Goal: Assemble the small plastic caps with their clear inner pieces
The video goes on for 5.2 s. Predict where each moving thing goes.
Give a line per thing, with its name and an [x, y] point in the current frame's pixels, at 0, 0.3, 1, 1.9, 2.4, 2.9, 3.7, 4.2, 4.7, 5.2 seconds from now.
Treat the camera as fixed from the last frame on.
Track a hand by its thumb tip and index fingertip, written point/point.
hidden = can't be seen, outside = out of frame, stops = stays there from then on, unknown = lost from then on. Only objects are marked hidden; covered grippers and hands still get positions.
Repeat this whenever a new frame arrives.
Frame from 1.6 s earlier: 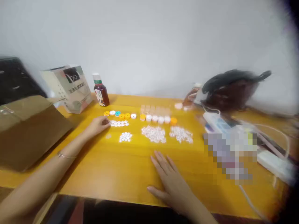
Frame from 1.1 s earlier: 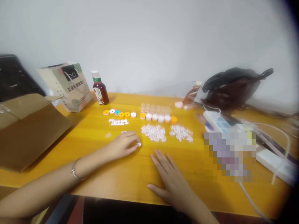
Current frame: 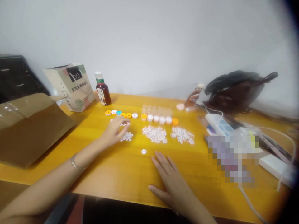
orange plastic disc cap: [108, 113] [108, 113] [108, 112] [144, 149] [143, 151] stops
left hand: [127, 126]/[129, 123] [109, 114]/[107, 110] [111, 114]/[109, 110] [143, 154]/[150, 142] [139, 151]/[144, 142] [107, 134]/[109, 134] [110, 135]/[111, 135] [110, 135]/[110, 135] [112, 134]/[111, 133] [142, 144]/[142, 144]

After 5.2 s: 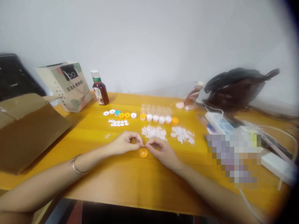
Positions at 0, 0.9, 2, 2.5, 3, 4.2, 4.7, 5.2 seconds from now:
left hand: [142, 145]/[142, 146] [143, 148]/[146, 147] [143, 151]/[145, 151] [142, 152]/[145, 150] [136, 157]/[144, 149] [137, 161]/[144, 150] [137, 162]/[145, 151] [138, 165]/[145, 151]
right hand: [147, 145]/[147, 148] [145, 147]/[145, 149] [145, 155]/[144, 148] [145, 154]/[145, 147] [146, 153]/[145, 149] stops

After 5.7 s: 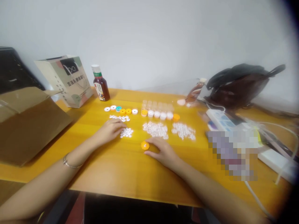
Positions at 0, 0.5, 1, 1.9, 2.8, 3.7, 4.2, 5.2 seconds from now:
left hand: [123, 128]/[127, 128] [124, 130]/[126, 130] [140, 146]/[143, 145] [141, 148]/[144, 148] [140, 151]/[143, 150] [133, 138]/[137, 136] [122, 138]/[121, 136] [140, 150]/[140, 150]

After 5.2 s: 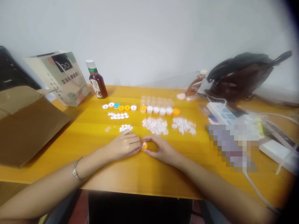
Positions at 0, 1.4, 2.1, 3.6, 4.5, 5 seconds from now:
left hand: [140, 147]/[140, 146] [138, 151]/[141, 151] [139, 151]/[138, 152] [140, 151]/[143, 152] [142, 145]/[142, 139] [143, 145]/[143, 143]
right hand: [146, 150]/[143, 141] [147, 150]/[143, 141] [147, 149]/[144, 143] [147, 150]/[144, 143] [145, 142]/[146, 142] [146, 142]/[149, 142]

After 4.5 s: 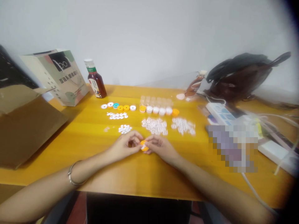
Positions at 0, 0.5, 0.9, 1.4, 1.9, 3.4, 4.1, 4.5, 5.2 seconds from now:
orange plastic disc cap: [144, 146] [145, 145] [145, 145] [145, 143] [146, 142] [146, 140] stops
white plastic cap: [149, 109] [149, 109] [149, 109] [149, 109] [149, 109] [149, 109] [150, 109] [151, 108] [140, 130]
left hand: [142, 145]/[142, 140] [142, 145]/[142, 144] [142, 146]/[141, 145] [143, 146]/[144, 144] [142, 147]/[147, 143] [141, 112]/[141, 108] [151, 112]/[153, 108] [152, 111]/[153, 107] [136, 132]/[141, 125]
right hand: [145, 143]/[145, 142] [145, 143]/[148, 143] [144, 143]/[147, 143] [145, 141]/[150, 142] [147, 140]/[150, 140] [145, 146]/[147, 136] stops

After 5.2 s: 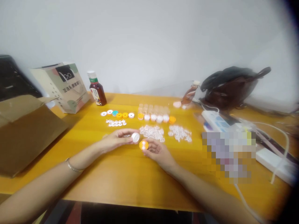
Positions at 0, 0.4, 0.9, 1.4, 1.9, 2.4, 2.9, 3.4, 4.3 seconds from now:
white plastic cap: [135, 138] [138, 140] [141, 145] [141, 147] [141, 148] [140, 148] [139, 150] [140, 155] [143, 158]
left hand: [132, 140]/[138, 132] [136, 143]/[141, 136] [141, 150]/[145, 141] [141, 151]/[146, 143] [140, 152]/[146, 145] [139, 153]/[147, 146] [140, 157]/[145, 149] [139, 160]/[145, 155] [138, 148]/[142, 141]
right hand: [143, 151]/[144, 142] [143, 151]/[145, 143] [141, 153]/[145, 144] [142, 154]/[145, 145] [142, 154]/[142, 147] [143, 152]/[141, 146] [142, 155]/[145, 147] [174, 132]/[174, 130] [159, 134]/[160, 137]

